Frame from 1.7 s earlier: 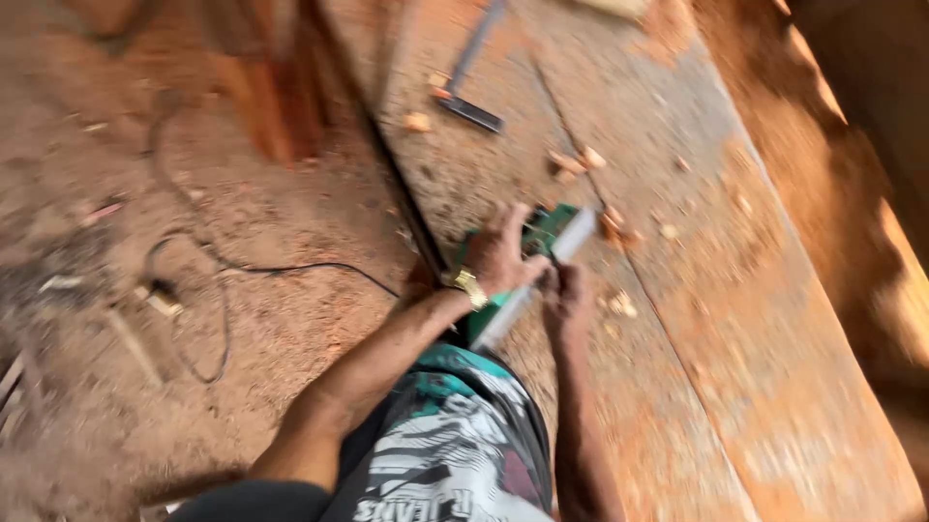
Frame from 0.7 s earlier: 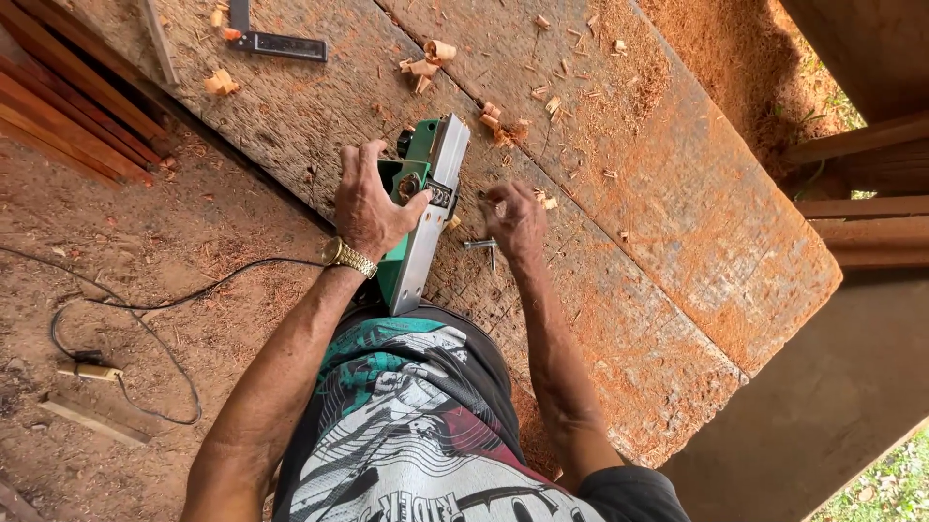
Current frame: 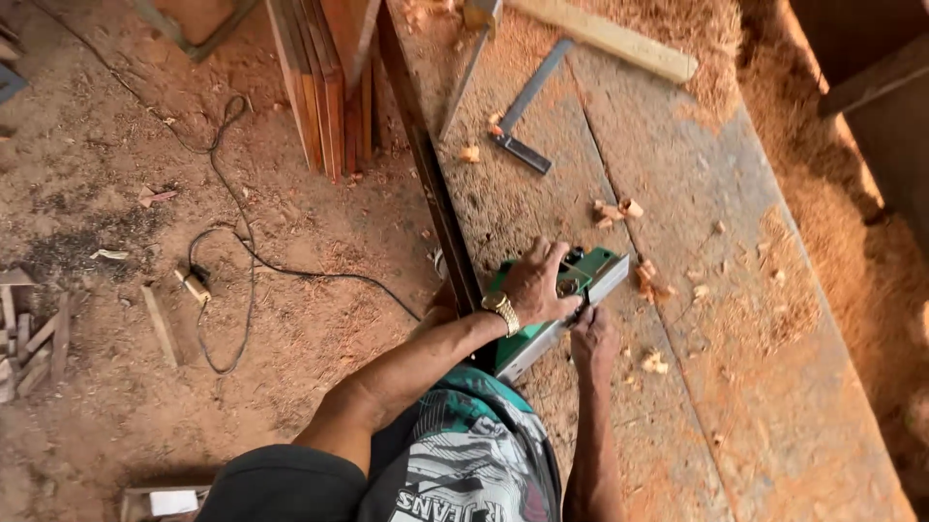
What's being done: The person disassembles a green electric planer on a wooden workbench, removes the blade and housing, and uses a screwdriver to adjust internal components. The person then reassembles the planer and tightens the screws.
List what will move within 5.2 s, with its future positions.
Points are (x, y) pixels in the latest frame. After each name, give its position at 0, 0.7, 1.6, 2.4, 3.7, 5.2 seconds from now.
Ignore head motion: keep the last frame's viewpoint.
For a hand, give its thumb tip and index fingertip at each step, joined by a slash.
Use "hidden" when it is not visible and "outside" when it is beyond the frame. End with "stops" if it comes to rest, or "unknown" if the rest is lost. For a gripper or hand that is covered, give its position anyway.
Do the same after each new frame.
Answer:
right hand: (589, 306)/(588, 317) (580, 311)/(579, 323) (577, 314)/(580, 316) (581, 311)/(576, 320) (583, 311)/(577, 322) (575, 319)/(577, 317)

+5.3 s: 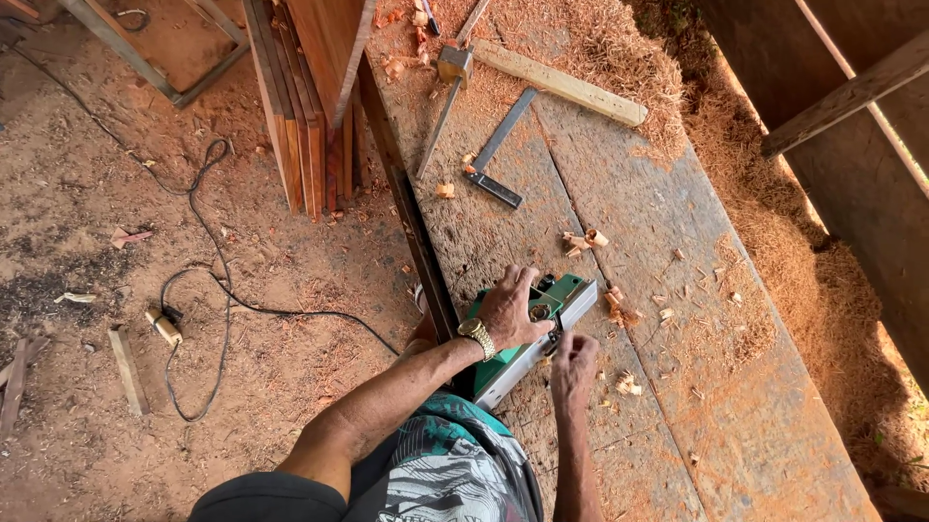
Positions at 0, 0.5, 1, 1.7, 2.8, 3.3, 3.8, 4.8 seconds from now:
left hand: (549, 324)/(534, 272) (550, 323)/(535, 270) (551, 325)/(535, 270) (547, 325)/(533, 272) (547, 324)/(533, 271) (547, 324)/(532, 271) (544, 326)/(530, 273) (537, 296)/(521, 274)
right hand: (569, 333)/(570, 341) (571, 335)/(559, 346) (563, 339)/(559, 345) (563, 336)/(552, 348) (554, 338)/(561, 335) (559, 338)/(562, 340) (553, 341)/(558, 340) (535, 335)/(541, 347)

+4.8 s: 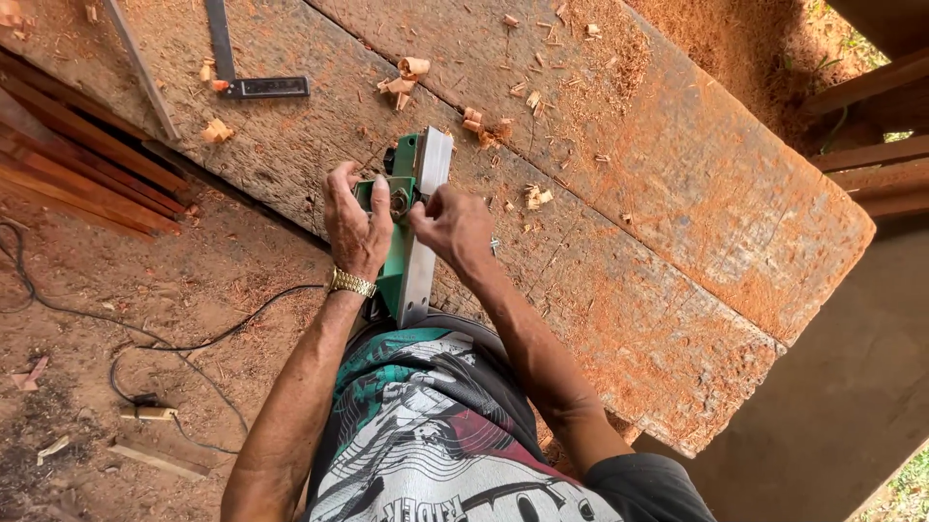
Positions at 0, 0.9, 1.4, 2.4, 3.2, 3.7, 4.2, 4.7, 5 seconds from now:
black three-hole clamp plate: hidden (425, 199) (466, 179) (535, 146) stops
silver planer blade with slotted holder: hidden hidden hidden (420, 203) (423, 201) (415, 195) (524, 225) (551, 214) (551, 214)
left hand: (383, 178)/(354, 163) (367, 174)/(347, 160) (354, 173)/(347, 161) (361, 169)/(352, 165) (365, 172)/(357, 171) (355, 171)/(356, 168) (355, 168)/(352, 167) (369, 167)/(347, 168) (369, 172)/(350, 170)
right hand: (420, 210)/(435, 216) (414, 205)/(437, 205) (387, 204)/(408, 186) (425, 214)/(429, 216) (421, 206)/(430, 211) (420, 204)/(427, 206) (510, 233)/(524, 224) (400, 250)/(446, 190) (393, 268)/(460, 194)

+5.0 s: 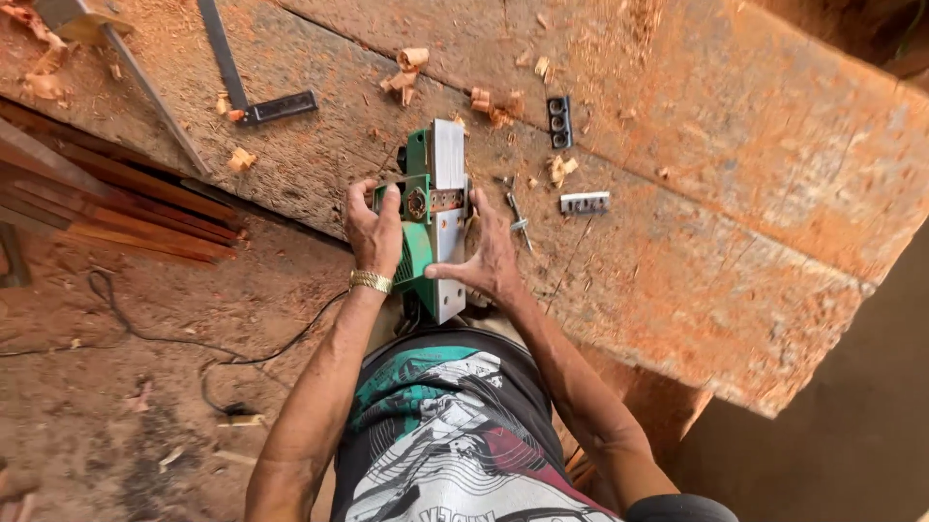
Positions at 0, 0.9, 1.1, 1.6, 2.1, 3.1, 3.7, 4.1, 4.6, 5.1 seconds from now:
green electric planer: (431, 220) (432, 192) (432, 186) (441, 142) (391, 184) (441, 204) (444, 199) (443, 197) (439, 197) (437, 204)
left hand: (392, 186)/(374, 185) (338, 131)/(340, 134) (419, 135)/(412, 92) (461, 128)/(474, 74) (387, 124)/(398, 93) (446, 147)/(432, 133) (462, 135)/(434, 127) (455, 137)/(430, 127) (426, 137)/(427, 130) (432, 142)/(416, 117)
right hand: (428, 276)/(485, 192) (443, 232)/(482, 178) (439, 222)/(476, 171) (430, 198)/(506, 155) (385, 259)/(469, 204) (447, 214)/(491, 167) (459, 204)/(486, 161) (458, 205)/(489, 158) (449, 217)/(471, 170) (444, 222)/(465, 172)

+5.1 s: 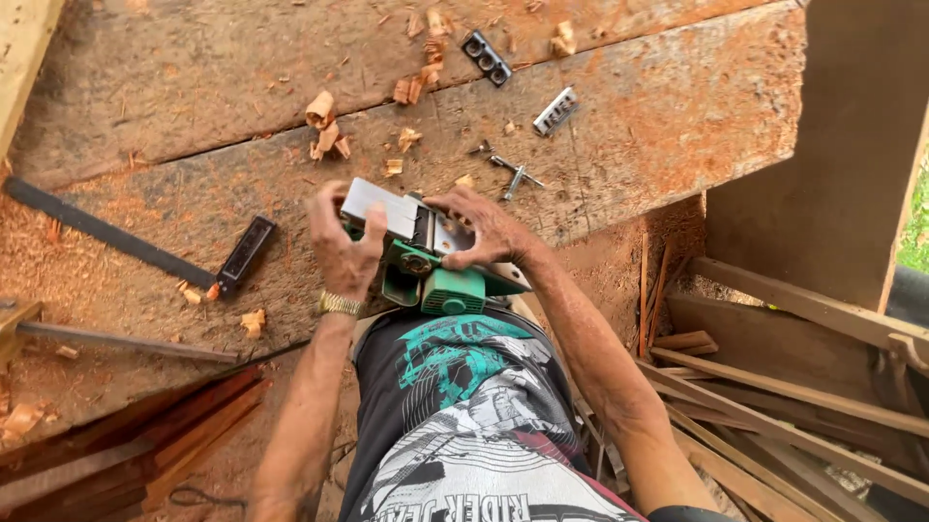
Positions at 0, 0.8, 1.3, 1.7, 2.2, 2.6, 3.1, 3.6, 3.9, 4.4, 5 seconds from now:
green electric planer: (430, 252) (443, 253) (438, 237) (439, 243) (440, 245) (439, 246) (442, 247) (449, 246) (449, 253) (452, 261) (448, 242)
metal T-handle wrench: (517, 175) (512, 171) (472, 185) (434, 172) (428, 168) (428, 165) (420, 163) (423, 169) (427, 180) (439, 206) (437, 191)
left hand: (381, 204)/(344, 186) (432, 264)/(417, 224) (432, 255)/(419, 225) (436, 260)/(419, 235) (440, 262)/(425, 236) (438, 259)/(422, 233) (441, 259)/(428, 231) (443, 252)/(428, 231) (465, 200)/(416, 152) (470, 243)/(422, 218) (433, 269)/(433, 238)
right hand: (449, 264)/(428, 198) (506, 171)/(515, 171) (491, 185)/(491, 180) (428, 179)/(437, 169) (429, 183)/(437, 172) (428, 178)/(434, 175) (424, 179)/(430, 173) (426, 180)/(426, 174) (414, 188)/(425, 178) (434, 212)/(444, 203) (434, 193)/(466, 197)

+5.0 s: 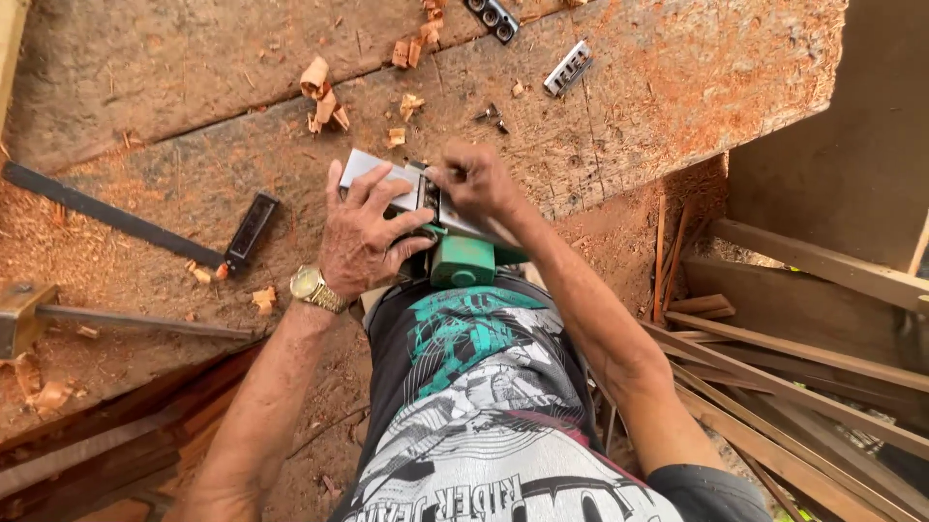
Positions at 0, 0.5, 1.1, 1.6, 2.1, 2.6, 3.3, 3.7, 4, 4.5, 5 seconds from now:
green electric planer: (443, 222) (438, 224) (440, 222) (444, 225) (444, 226) (443, 235) (442, 246) (442, 239) stops
metal T-handle wrench: (431, 171) (455, 161) (494, 159) (437, 165) (440, 165) (430, 165) (430, 186) (445, 191) (443, 181) (432, 182) (431, 183)
left hand: (429, 249)/(427, 217) (432, 245)/(429, 214) (427, 247)/(422, 216) (433, 251)/(428, 218) (430, 251)/(426, 219) (414, 167)/(394, 151) (457, 254)/(417, 215) (412, 268)/(420, 211) (416, 265)/(428, 207) (415, 259)/(428, 205) (446, 194)/(405, 180)
right hand: (430, 175)/(462, 178) (440, 154)/(456, 163) (475, 149)/(498, 160) (424, 184)/(444, 179) (431, 186)/(446, 186) (429, 175)/(439, 173) (428, 199)/(451, 197) (437, 203)/(452, 202) (430, 201)/(446, 198) (435, 204)/(450, 200) (443, 219)/(440, 209)

